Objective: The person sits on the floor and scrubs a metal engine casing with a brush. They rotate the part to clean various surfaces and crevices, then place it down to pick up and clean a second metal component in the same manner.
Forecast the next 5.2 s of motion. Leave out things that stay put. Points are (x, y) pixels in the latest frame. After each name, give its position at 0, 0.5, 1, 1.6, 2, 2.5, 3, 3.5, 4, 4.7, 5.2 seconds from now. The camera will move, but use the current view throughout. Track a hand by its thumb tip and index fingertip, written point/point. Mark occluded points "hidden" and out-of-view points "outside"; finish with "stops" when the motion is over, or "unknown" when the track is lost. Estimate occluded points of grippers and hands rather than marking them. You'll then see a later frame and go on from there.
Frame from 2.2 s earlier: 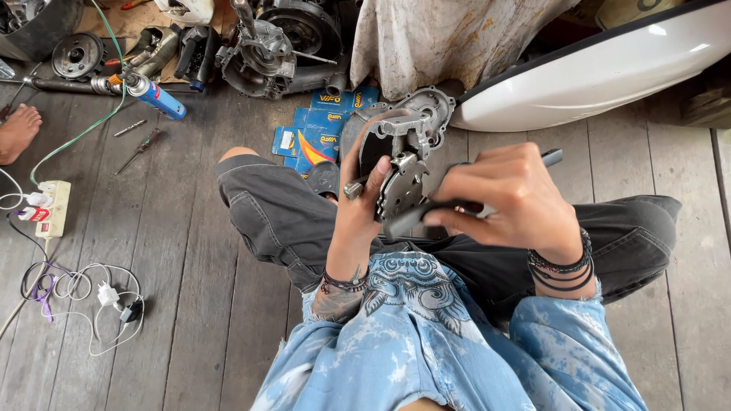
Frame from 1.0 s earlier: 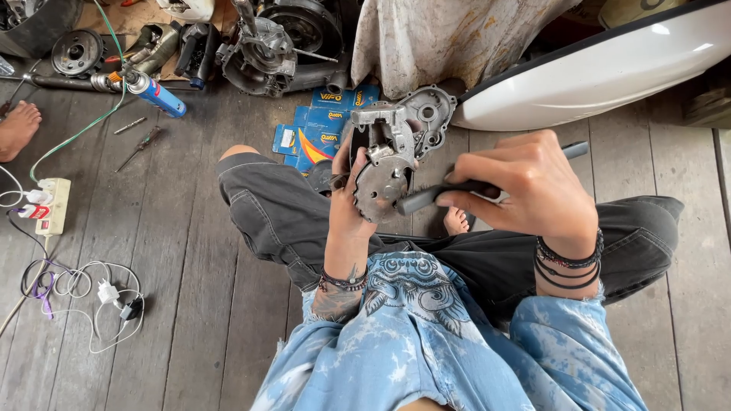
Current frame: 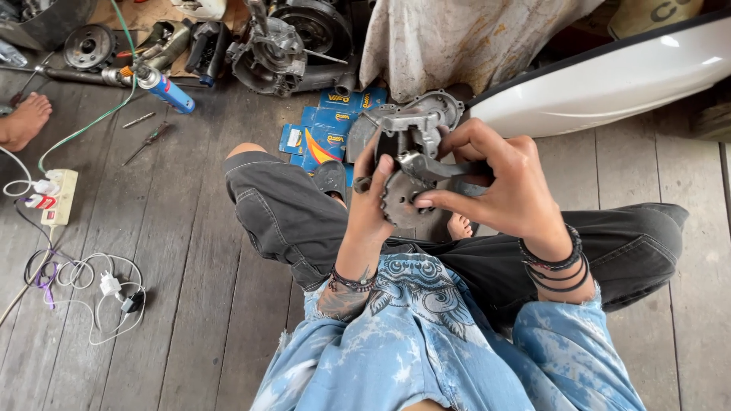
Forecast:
metal gear selector casing with toothed disc: (408, 162) (353, 148) (380, 62) (384, 81) (371, 99) (372, 91) (379, 106) (372, 111) (367, 107) (351, 93) (369, 101)
black-handled wire brush: (474, 170) (417, 169) (460, 84) (494, 47) (477, 76) (474, 68) (461, 91) (488, 80) (489, 68) (480, 74) (478, 88)
left hand: (387, 159)/(387, 128) (322, 137)/(356, 106) (347, 73)/(369, 41) (403, 113)/(362, 64) (410, 133)/(360, 74) (407, 122)/(359, 71) (413, 145)/(377, 87) (402, 147)/(358, 92) (392, 146)/(358, 87) (382, 123)/(339, 76) (403, 136)/(361, 84)
right hand: (416, 204)/(446, 160) (363, 226)/(379, 151) (415, 69)/(431, 82) (476, 47)/(474, 50) (432, 78)/(452, 75) (433, 69)/(462, 76) (423, 93)/(450, 102) (455, 84)/(478, 84) (453, 79)/(458, 75) (446, 84)/(462, 86) (447, 98)/(466, 96)

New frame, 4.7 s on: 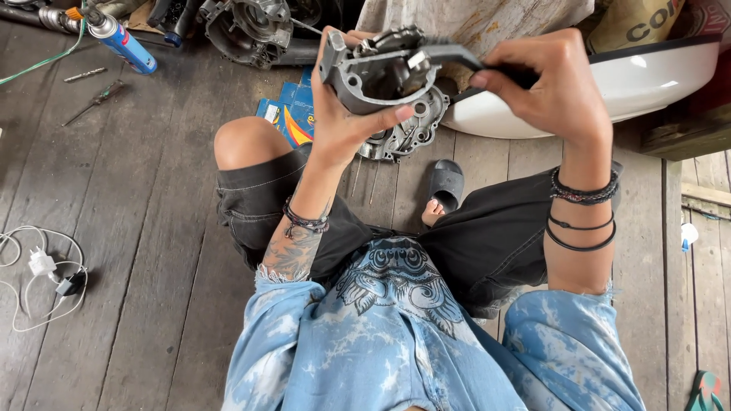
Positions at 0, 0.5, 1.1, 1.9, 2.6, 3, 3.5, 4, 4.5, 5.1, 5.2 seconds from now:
metal gear selector casing with toothed disc: (378, 71) (396, 82) (400, 83) (405, 87) (413, 110) (391, 114) (391, 115) (340, 130) (341, 128) (410, 105) (419, 109)
black-handled wire brush: (503, 69) (499, 82) (506, 83) (501, 85) (504, 104) (554, 58) (536, 95) (445, 89) (445, 97) (523, 89) (504, 102)
left hand: (409, 108)/(365, 50) (429, 124)/(389, 62) (432, 129)/(392, 64) (436, 132)/(392, 73) (437, 158)/(413, 89) (407, 163)/(377, 87) (414, 159)/(376, 92) (371, 169)/(322, 106) (377, 172)/(322, 108) (428, 154)/(395, 78) (437, 159)/(413, 83)
right hand: (467, 75)/(481, 79) (467, 89)/(484, 90) (475, 92)/(490, 89) (471, 97)/(487, 93) (479, 114)/(488, 114) (539, 53)/(535, 67) (514, 97)/(508, 101) (429, 101)/(434, 99) (438, 104)/(435, 108) (506, 95)/(508, 100) (489, 113)/(496, 115)

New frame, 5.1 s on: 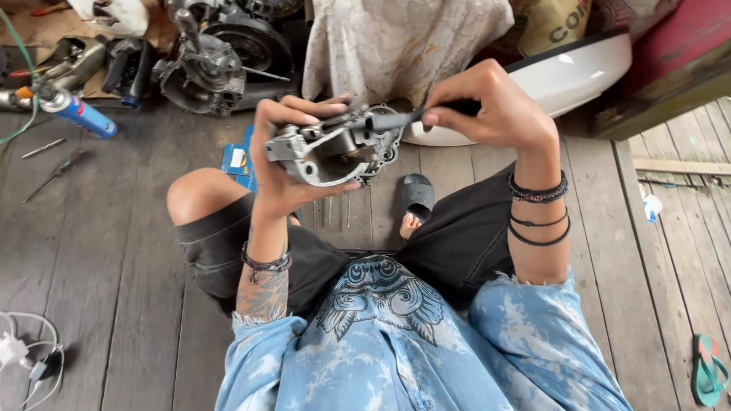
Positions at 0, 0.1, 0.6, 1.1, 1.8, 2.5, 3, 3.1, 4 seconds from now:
metal gear selector casing with toothed disc: (326, 146) (336, 148) (319, 150) (323, 145) (316, 150) (329, 143) (349, 159) (350, 157) (355, 159)
black-handled wire brush: (436, 112) (423, 126) (439, 122) (429, 137) (415, 144) (398, 161) (417, 156) (416, 157) (398, 138)
left hand: (351, 187)/(308, 125) (362, 190)/(325, 126) (340, 191)/(302, 126) (345, 187)/(308, 121) (346, 195)/(306, 135) (355, 163)/(329, 126) (372, 205)/(359, 131) (377, 212)/(362, 130) (359, 201)/(344, 125)
right hand: (421, 120)/(428, 123) (410, 138)/(420, 137) (418, 129)/(428, 132) (415, 149)/(420, 142) (403, 158)/(412, 149) (385, 168)/(392, 162) (407, 172)/(421, 170) (405, 173)/(417, 171) (400, 156)/(408, 142)

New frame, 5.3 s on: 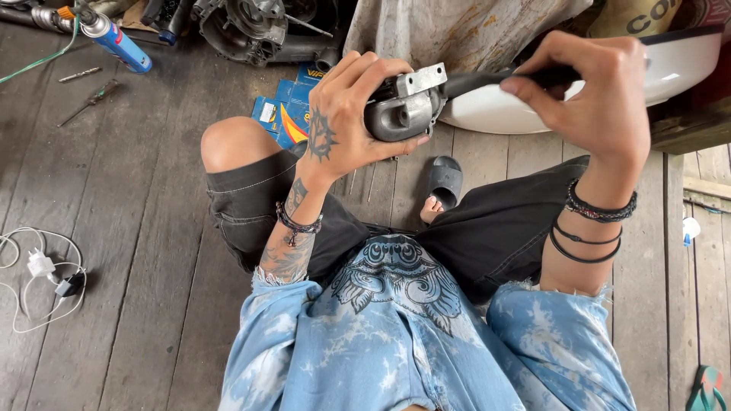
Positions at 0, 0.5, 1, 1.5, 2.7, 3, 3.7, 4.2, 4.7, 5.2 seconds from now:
metal gear selector casing with toothed disc: (403, 103) (404, 97) (405, 95) (399, 91) (397, 83) (381, 73) (389, 71) (398, 75) (403, 82) (399, 81)
black-handled wire brush: (531, 76) (513, 69) (500, 85) (491, 95) (497, 85) (522, 62) (526, 63) (526, 67) (529, 73) (534, 68)
left hand: (437, 131)/(408, 76) (436, 99)/(421, 69) (433, 101)/(423, 67) (436, 103)/(420, 62) (429, 94)/(414, 48) (409, 101)/(393, 58) (431, 81)/(435, 83) (434, 85)/(442, 92) (430, 84)/(438, 95) (424, 77)/(438, 92)
right hand: (495, 79)/(526, 79) (468, 92)/(502, 79) (461, 111)/(496, 104) (452, 103)/(492, 113) (458, 82)/(490, 100) (489, 57)/(502, 52) (478, 83)/(489, 73) (474, 104)/(484, 88) (478, 106)/(492, 93) (478, 97)/(493, 83)

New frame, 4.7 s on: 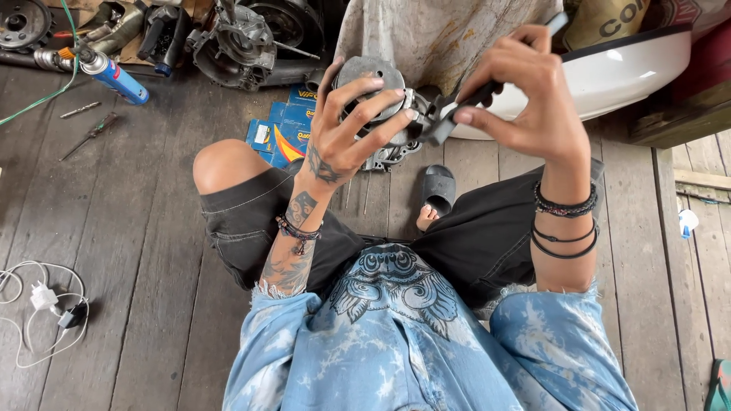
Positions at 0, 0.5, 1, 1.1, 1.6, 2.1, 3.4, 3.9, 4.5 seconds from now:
metal gear selector casing with toothed disc: (378, 100) (375, 99) (373, 98) (378, 101) (372, 95) (373, 95) (387, 102) (349, 84) (382, 104)
black-handled wire brush: (493, 85) (497, 79) (506, 68) (491, 88) (496, 90) (510, 93) (514, 102) (507, 79) (482, 94)
left hand: (404, 100)/(411, 110) (399, 95)/(411, 108) (392, 90)/(409, 106) (406, 105)/(411, 112) (401, 92)/(407, 101) (388, 80)/(409, 95) (414, 100)/(424, 103) (386, 102)/(332, 59) (369, 77)/(398, 76)
right hand: (449, 118)/(463, 105) (448, 109)/(463, 96) (450, 92)/(470, 79) (448, 118)/(459, 104) (442, 90)/(475, 95) (453, 97)/(486, 99) (453, 96)/(494, 104) (467, 76)/(486, 76) (456, 104)/(465, 89)

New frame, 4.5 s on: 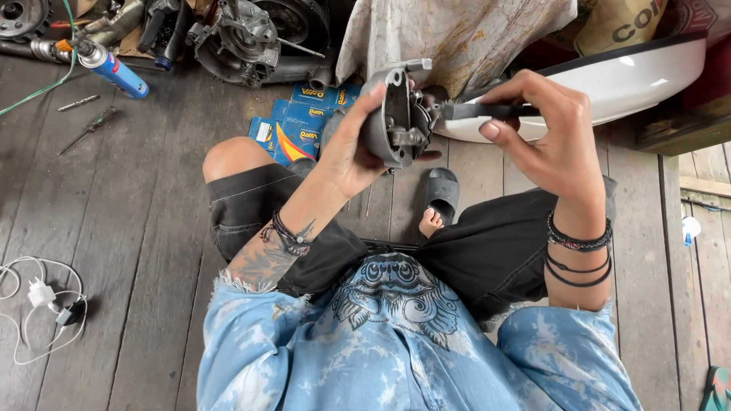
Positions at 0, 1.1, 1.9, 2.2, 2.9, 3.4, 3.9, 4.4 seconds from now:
metal gear selector casing with toothed disc: (396, 114) (403, 57) (404, 30) (400, 35) (398, 26) (401, 13) (406, 21) (401, 36)
black-handled wire brush: (505, 111) (464, 49) (470, 20) (465, 24) (452, 41) (470, 29) (477, 27) (483, 29)
left hand: (385, 87)/(414, 85) (391, 4)/(401, 46) outside/(384, 22) (399, 4)/(381, 25) (407, 16)/(401, 7) (413, 8)/outside (425, 23)/(403, 21) (421, 45)/(404, 19)
right hand: (476, 121)/(486, 104) (434, 51)/(438, 50) (435, 35)/(454, 21) (432, 31)/(452, 31) (418, 59)/(434, 54) (431, 43)/(455, 38) (438, 40)/(461, 36) (441, 33)/(465, 37)

